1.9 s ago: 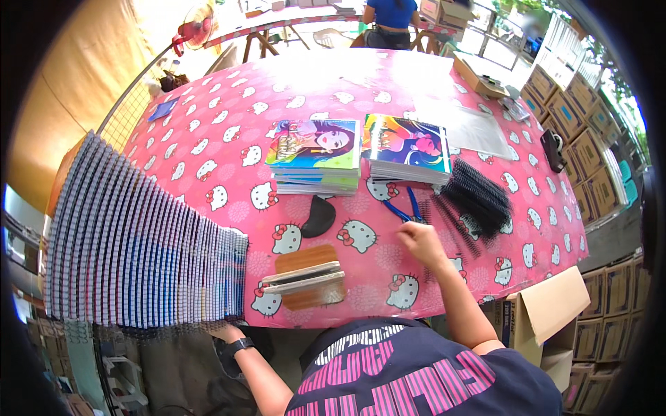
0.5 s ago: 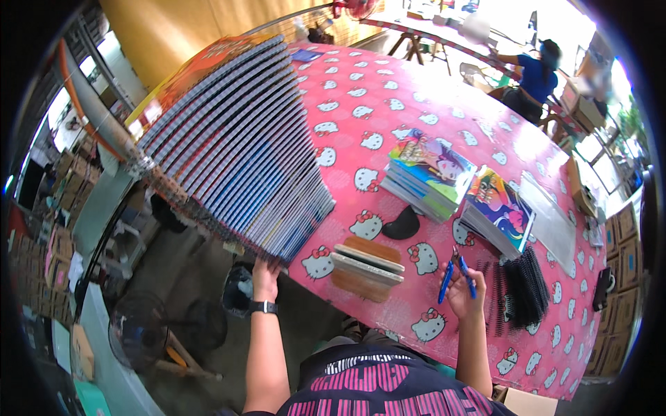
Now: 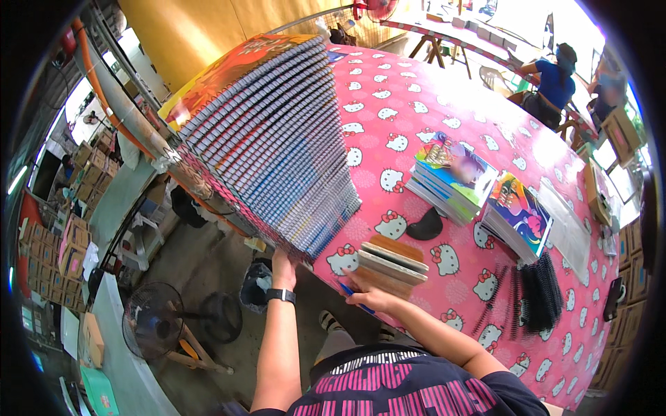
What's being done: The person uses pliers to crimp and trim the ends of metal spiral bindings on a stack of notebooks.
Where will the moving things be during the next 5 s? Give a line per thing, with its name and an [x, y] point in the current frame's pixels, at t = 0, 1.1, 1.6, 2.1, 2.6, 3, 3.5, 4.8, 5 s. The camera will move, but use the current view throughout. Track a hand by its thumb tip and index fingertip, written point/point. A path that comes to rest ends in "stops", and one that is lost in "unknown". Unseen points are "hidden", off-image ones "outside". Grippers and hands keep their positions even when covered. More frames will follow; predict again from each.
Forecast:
tall stack of spiral notebooks: [273, 151] [321, 158] [318, 125] [275, 106] stops
blue-handled pliers: [354, 295] hidden hidden hidden [368, 277] stops
left hand: [282, 243]/[287, 237] [295, 237]/[294, 208] [292, 213]/[291, 192] [284, 201]/[283, 189] [278, 202]/[269, 185] [274, 207]/[268, 191] [289, 230]/[288, 228] [218, 120]/[218, 118] [237, 117]/[236, 116]
right hand: [349, 300]/[344, 274] [372, 249]/[379, 235] [358, 205]/[367, 198] [327, 180]/[347, 177] [378, 251]/[400, 243] [366, 267]/[390, 241] [377, 300]/[378, 274] [374, 255]/[380, 258] [378, 251]/[384, 256]

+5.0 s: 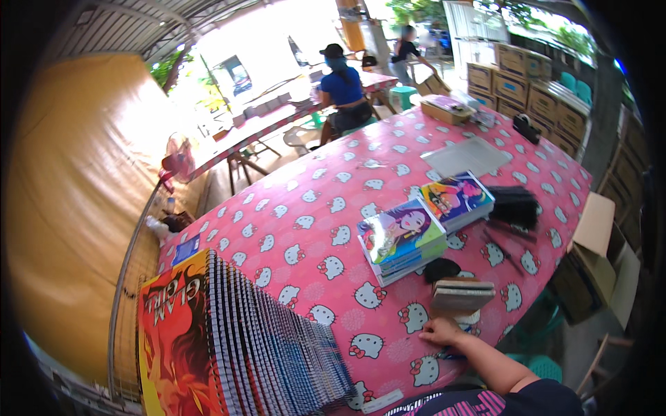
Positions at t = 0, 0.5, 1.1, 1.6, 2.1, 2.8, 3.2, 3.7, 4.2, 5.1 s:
tall stack of spiral notebooks: [239, 343] [239, 343] [239, 343] [239, 343] [239, 343] [239, 343] [232, 351] [238, 354] [232, 367] [232, 367]
blue-handled pliers: [450, 355] [450, 355] [450, 355] [450, 355] [450, 355] [446, 347] [425, 352] [426, 342] [393, 359] [380, 375]
black bag: hidden hidden [235, 415] [214, 410] outside stops
left hand: [186, 372]/[183, 371] [197, 389]/[192, 389] outside outside outside [350, 406]/[322, 410] [348, 377]/[328, 385] [342, 387]/[317, 391] outside/[290, 412] [192, 404]/[168, 394]
right hand: [420, 336]/[425, 333] [419, 329]/[427, 328] [423, 321]/[431, 320] [422, 321]/[430, 321] [431, 364]/[413, 341] [451, 352]/[437, 337] [431, 355]/[415, 347] [430, 331]/[409, 347] [402, 373]/[374, 357] [379, 379]/[369, 365]

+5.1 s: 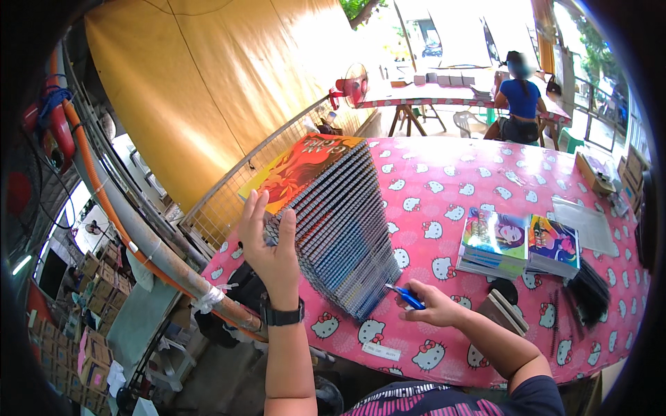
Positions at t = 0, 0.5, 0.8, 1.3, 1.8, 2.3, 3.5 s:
blue-handled pliers: [407, 296] [320, 221] [311, 225] [314, 227] [318, 233] [321, 240] [331, 252]
left hand: [286, 210]/[274, 198] [271, 220]/[270, 212] [268, 221]/[272, 212] [271, 221]/[272, 216] [268, 222]/[277, 234] [265, 219]/[278, 232] [262, 224]/[277, 236]
right hand: [400, 314]/[404, 300] [336, 235]/[339, 205] [330, 239]/[336, 211] [330, 242]/[341, 223] [334, 246]/[345, 228] [335, 255]/[345, 235] [344, 270]/[350, 248]

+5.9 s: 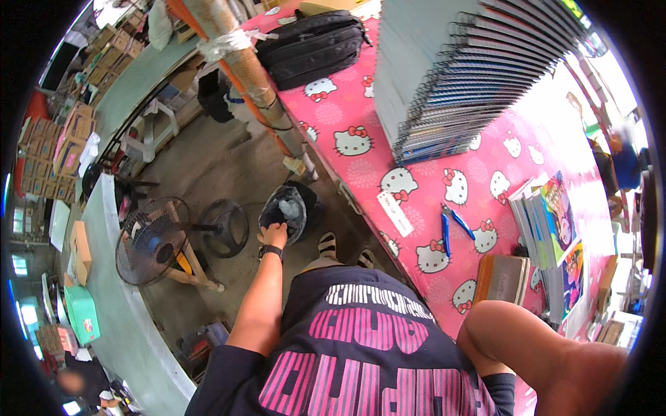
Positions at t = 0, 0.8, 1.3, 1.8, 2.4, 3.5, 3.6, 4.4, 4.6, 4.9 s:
blue-handled pliers: [452, 225] [452, 225] [452, 225] [452, 225] [444, 219] [471, 79] [469, 80] [475, 91] [462, 90] [473, 97]
left hand: [284, 223]/[280, 224] [316, 214]/[312, 211] [335, 221]/[331, 216] [331, 214]/[328, 208] [422, 24]/[405, 5] [446, 13]/[429, 28] [444, 12]/[428, 28] [441, 6]/[425, 34] stops

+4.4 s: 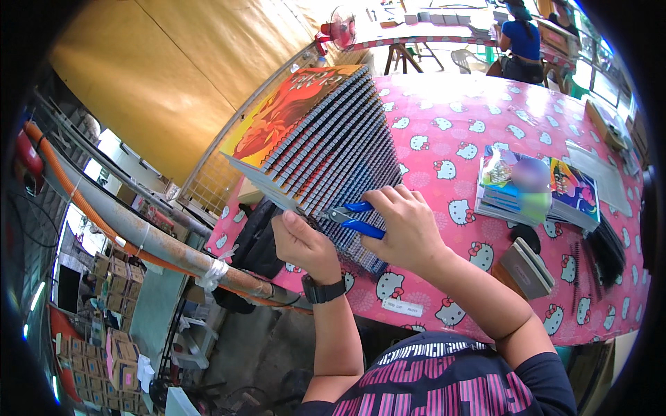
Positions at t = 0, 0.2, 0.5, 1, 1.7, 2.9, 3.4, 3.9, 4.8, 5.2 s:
blue-handled pliers: [354, 217] [350, 221] [357, 221] [358, 226] [367, 232] [360, 234] [360, 238] [362, 240] [363, 245] [367, 245]
left hand: [285, 212]/[299, 220] [286, 212]/[301, 220] [284, 213]/[302, 223] [281, 214]/[300, 220] [302, 237]/[320, 226] [311, 243]/[317, 234] [309, 243]/[317, 235] [307, 244]/[316, 237] [300, 245]/[314, 239] [299, 245]/[313, 239]
right hand: [365, 231]/[376, 206] [365, 241]/[374, 217] [367, 236]/[379, 210] [366, 240]/[378, 217] [375, 249]/[379, 227] [373, 247]/[375, 221] [372, 248]/[376, 225] [372, 255]/[375, 227] [376, 258]/[377, 233] [375, 255]/[382, 234]

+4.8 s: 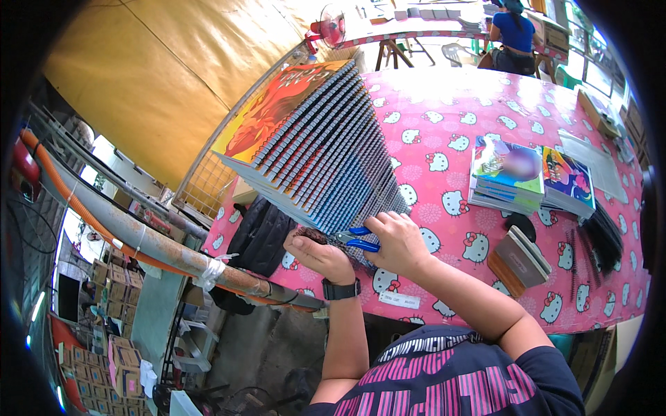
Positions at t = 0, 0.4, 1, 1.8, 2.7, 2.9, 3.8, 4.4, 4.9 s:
blue-handled pliers: [356, 238] [360, 239] [361, 242] [363, 240] [367, 246] [371, 243] [378, 249] [454, 245] [429, 256]
bunch of black spiral wire clippings: [312, 235] [312, 236] [324, 248] [331, 244] [332, 246] [332, 245] [331, 249] [293, 342] hidden
left hand: [293, 240]/[307, 234] [291, 241]/[305, 235] [297, 247]/[315, 243] [312, 244]/[326, 244] [311, 244]/[326, 245] [310, 243]/[324, 244] [307, 246]/[322, 247] [279, 338]/[282, 333] [309, 337]/[308, 335]
right hand: [369, 251]/[369, 227] [368, 248]/[374, 227] [373, 254]/[373, 228] [375, 255]/[375, 228] [377, 261]/[379, 239] [379, 254]/[382, 233] [384, 260]/[388, 244] [448, 250]/[443, 246] [421, 267]/[422, 261]

